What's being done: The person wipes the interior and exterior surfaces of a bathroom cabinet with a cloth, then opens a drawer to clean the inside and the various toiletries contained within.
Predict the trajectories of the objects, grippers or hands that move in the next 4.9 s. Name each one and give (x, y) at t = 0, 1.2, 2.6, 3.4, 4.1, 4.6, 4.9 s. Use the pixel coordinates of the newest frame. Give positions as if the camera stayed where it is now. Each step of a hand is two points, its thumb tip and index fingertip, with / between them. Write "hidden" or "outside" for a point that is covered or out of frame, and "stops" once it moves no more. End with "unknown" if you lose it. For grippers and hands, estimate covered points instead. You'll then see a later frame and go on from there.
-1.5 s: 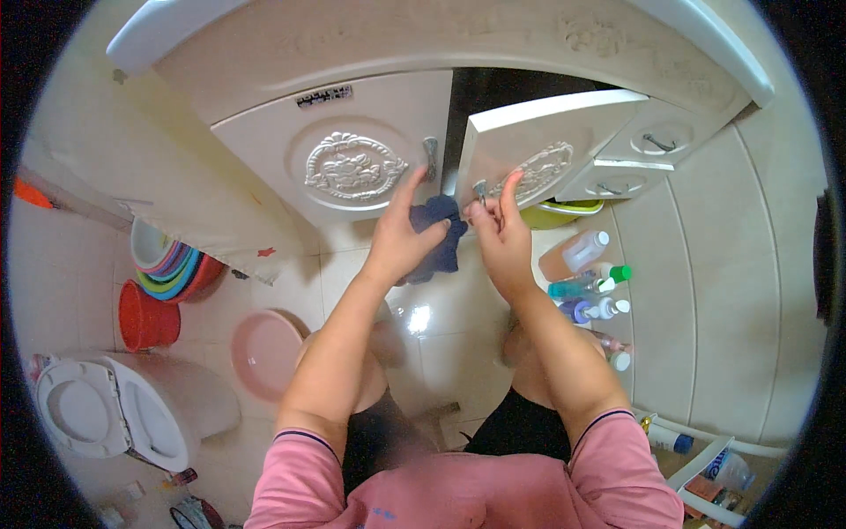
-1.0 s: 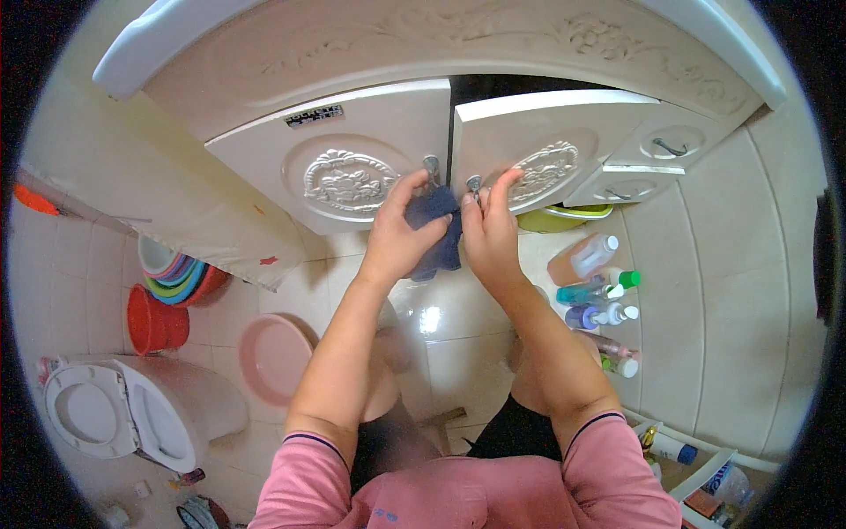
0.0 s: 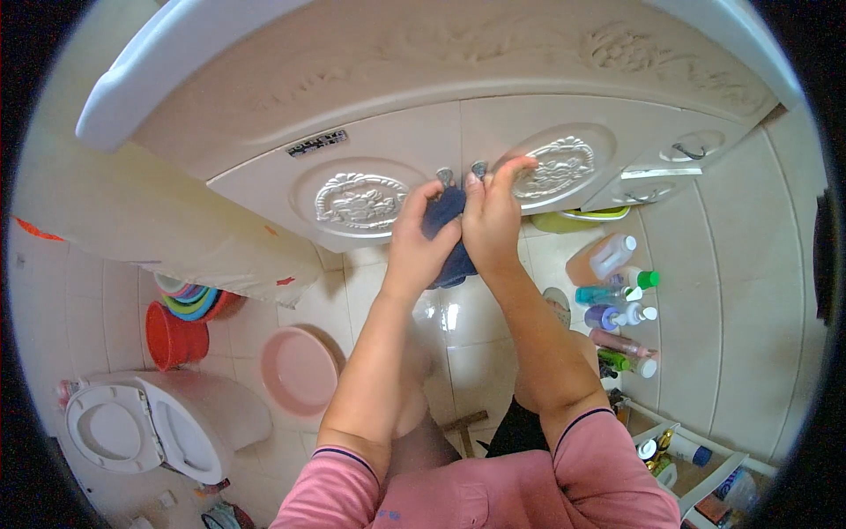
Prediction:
dark blue cloth: (448, 233) (568, 212) (531, 221) (517, 218) (526, 214) stops
left hand: (453, 222)/(440, 186) (496, 232)/(490, 232) (518, 199)/(512, 192) (503, 194)/(502, 200) (497, 194)/(499, 200) (494, 203)/(491, 202) (493, 205)/(485, 200)
right hand: (473, 180)/(529, 153) (561, 217)/(592, 187) (543, 193)/(539, 187) (531, 179)/(530, 178) (538, 177)/(537, 178) stops

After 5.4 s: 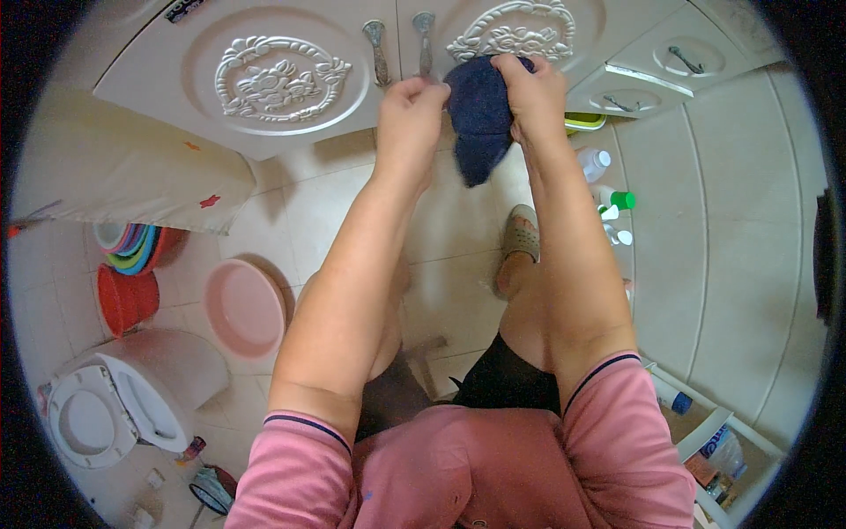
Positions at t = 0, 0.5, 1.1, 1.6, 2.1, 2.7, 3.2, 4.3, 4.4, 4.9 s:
dark blue cloth: (481, 114) (474, 119) (496, 127) (491, 117) (551, 45) (478, 104) (475, 125) (413, 153) (437, 167) (483, 141)
left hand: (443, 85)/(434, 83) (442, 86)/(435, 85) (441, 87)/(437, 87) (440, 81)/(436, 86) (414, 76)/(421, 83) (396, 100)/(392, 98) (357, 97)/(359, 93) (394, 118)/(398, 131) (436, 140)/(432, 126) (467, 113)/(459, 103)
right hand: (500, 56)/(498, 60) (499, 58)/(499, 65) (498, 78)/(504, 82) (489, 73)/(497, 77) (619, 15)/(609, 19) (521, 93)/(528, 102) (501, 106)/(492, 102) (431, 119)/(411, 122) (458, 146)/(463, 124) (508, 124)/(503, 102)

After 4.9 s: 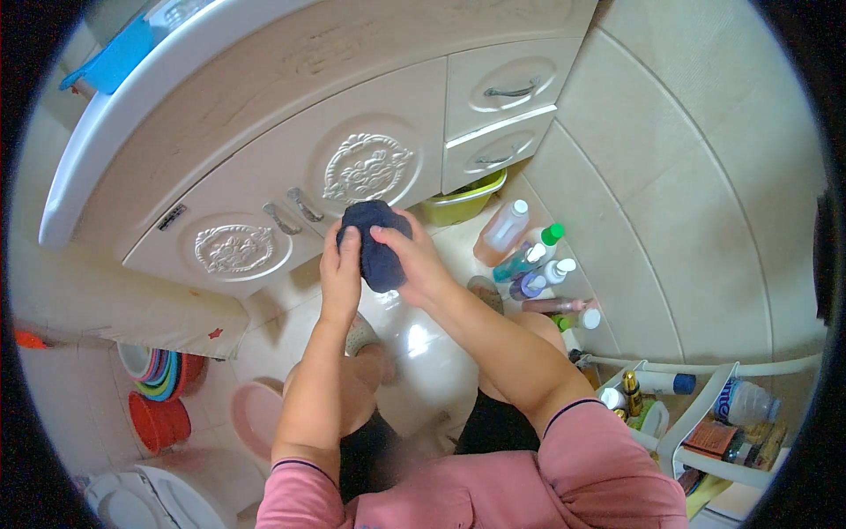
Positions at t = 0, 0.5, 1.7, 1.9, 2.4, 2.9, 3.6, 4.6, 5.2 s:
dark blue cloth: (374, 245) (442, 193) (501, 191) (534, 158) (487, 112) (468, 125) (540, 92) (458, 97) (540, 165)
white drawer with toiletries: (509, 87) (509, 87) (509, 87) (509, 87) (509, 87) (509, 87) (509, 87) (509, 87) (543, 122)
left hand: (354, 230)/(356, 222) (437, 393)/(441, 375) (470, 332)/(472, 325) (468, 217)/(469, 203) (441, 165)/(448, 120) (441, 167)/(445, 150) (440, 175)/(445, 154) (443, 172)/(450, 157) (491, 175)/(459, 135)
right hand: (376, 228)/(380, 210) (456, 174)/(448, 165) (527, 173)/(512, 165) (561, 142)/(556, 142) (467, 125)/(484, 112) (460, 149)/(468, 116) (537, 93)/(550, 75) (461, 121)/(463, 86) (544, 178)/(546, 138)

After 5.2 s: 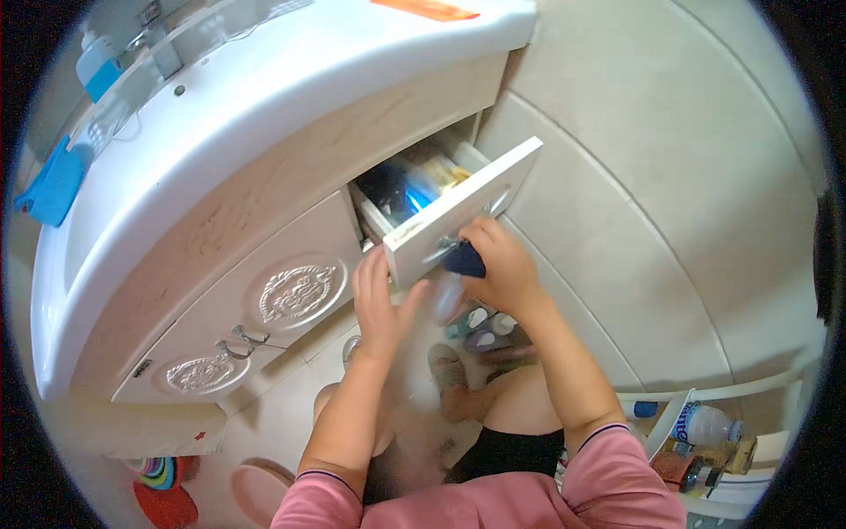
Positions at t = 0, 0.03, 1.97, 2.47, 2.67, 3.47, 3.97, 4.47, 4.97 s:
dark blue cloth: (464, 259) (467, 263) (449, 234) (536, 166) (490, 220) (550, 182) (376, 373) (381, 326) (549, 182)
white drawer with toiletries: (463, 212) (464, 213) (446, 218) (478, 215) (467, 227) (483, 228) (479, 230) (486, 222) (474, 233)
left hand: (417, 278)/(379, 248) (417, 279)/(385, 252) (423, 276)/(403, 262) (424, 278)/(406, 264) (431, 285)/(411, 271) (436, 287)/(418, 274) (429, 291)/(420, 274) (432, 291)/(426, 274) (434, 288)/(414, 272)
right hand: (470, 269)/(467, 231) (476, 275)/(471, 234) (462, 222)/(467, 181) (542, 157)/(527, 140) (505, 206)/(485, 186) (564, 167)/(550, 144) (399, 363)/(361, 356) (427, 327)/(383, 314) (555, 147)/(545, 136)

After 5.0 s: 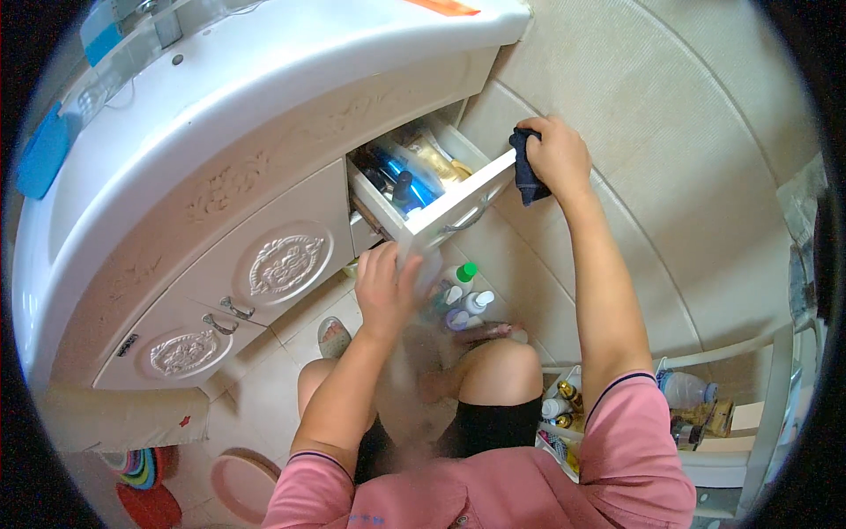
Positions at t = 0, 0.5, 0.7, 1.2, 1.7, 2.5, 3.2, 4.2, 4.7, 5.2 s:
dark blue cloth: (527, 167) (537, 198) (525, 183) (493, 268) (473, 309) (395, 360) (395, 434) (364, 417) (355, 343) (388, 186)
left hand: (420, 259)/(401, 245) (420, 258)/(401, 243) (424, 257)/(405, 241) (424, 257)/(406, 241) (419, 261)/(404, 244) (348, 345)/(361, 338) (338, 413)/(358, 406) (314, 402)/(329, 398) (354, 354)/(328, 319) (373, 214)/(371, 174)
right hand: (534, 135)/(525, 125) (552, 178)/(545, 156) (540, 158)/(536, 136) (500, 244)/(490, 214) (486, 284)/(473, 262) (410, 321)/(389, 313) (395, 430)/(384, 404) (378, 415)/(369, 389) (432, 303)/(421, 287) (486, 225)/(475, 219)

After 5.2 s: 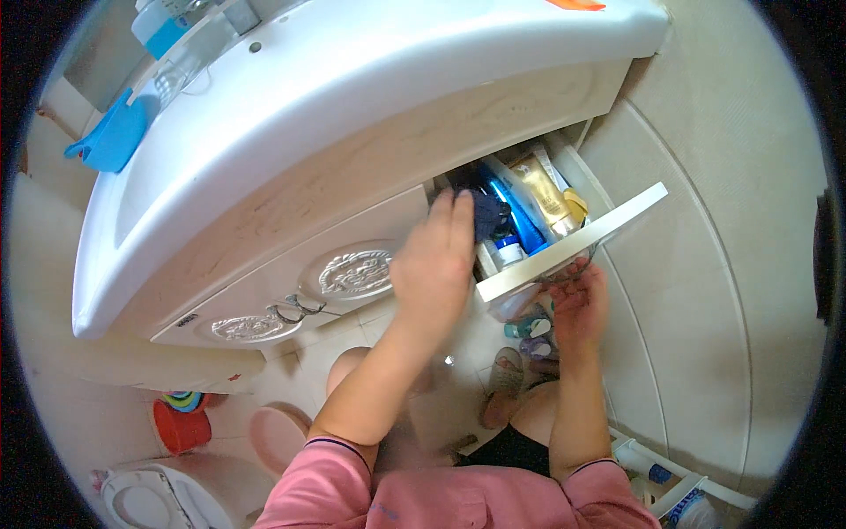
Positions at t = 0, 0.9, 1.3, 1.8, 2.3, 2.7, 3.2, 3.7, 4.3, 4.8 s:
dark blue cloth: (485, 214) (481, 258) (454, 248) (462, 318) (525, 369) (639, 178) (606, 179) (628, 192) (620, 204) (611, 208)
white drawer with toiletries: (571, 254) (574, 255) (573, 258) (573, 260) (582, 262) (575, 264) (591, 266) (589, 264) (596, 265) (588, 263)
left hand: (463, 241)/(465, 197) (458, 278)/(483, 245) (442, 272)/(433, 226) (453, 330)/(459, 301) (514, 374)/(523, 349) (502, 311)/(485, 285) (506, 317)/(496, 294) (503, 313)/(494, 293) stops
right hand: (592, 271)/(582, 260) (584, 280)/(573, 279) (590, 282)/(575, 280) (588, 280)/(571, 276) (506, 384)/(547, 337) (649, 170)/(650, 132) (596, 161)/(591, 147) (615, 173)/(602, 162) (616, 176)/(606, 167) (620, 190)/(611, 178)

